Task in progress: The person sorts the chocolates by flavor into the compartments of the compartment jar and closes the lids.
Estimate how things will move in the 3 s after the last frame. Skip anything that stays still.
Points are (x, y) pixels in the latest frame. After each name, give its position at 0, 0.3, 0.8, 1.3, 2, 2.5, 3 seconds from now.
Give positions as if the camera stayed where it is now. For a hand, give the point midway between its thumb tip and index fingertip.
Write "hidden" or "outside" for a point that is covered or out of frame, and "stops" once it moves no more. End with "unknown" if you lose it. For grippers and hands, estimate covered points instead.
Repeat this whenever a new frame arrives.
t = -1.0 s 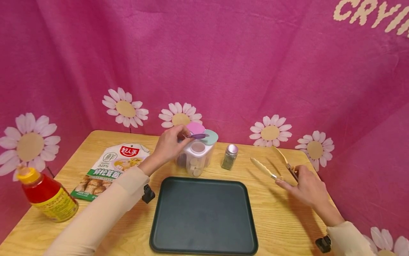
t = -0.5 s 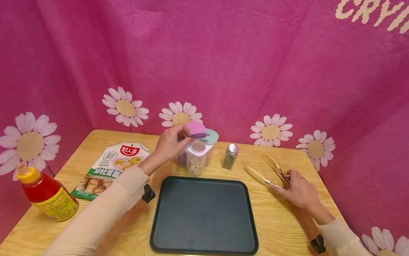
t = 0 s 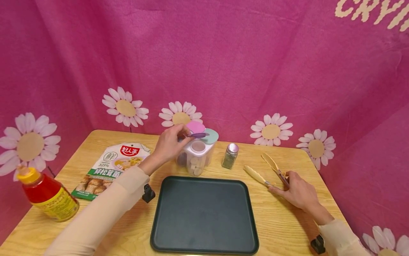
purple flip lid of the compartment jar: (199, 135) (198, 135) (198, 134) (199, 136) (197, 136) (197, 140) (196, 144)
left hand: (194, 137) (194, 136) (195, 136) (194, 137) (194, 137) (195, 142) (196, 149)
right hand: (277, 181) (278, 180) (266, 154) (228, 141) (204, 136) (205, 143) (204, 152)

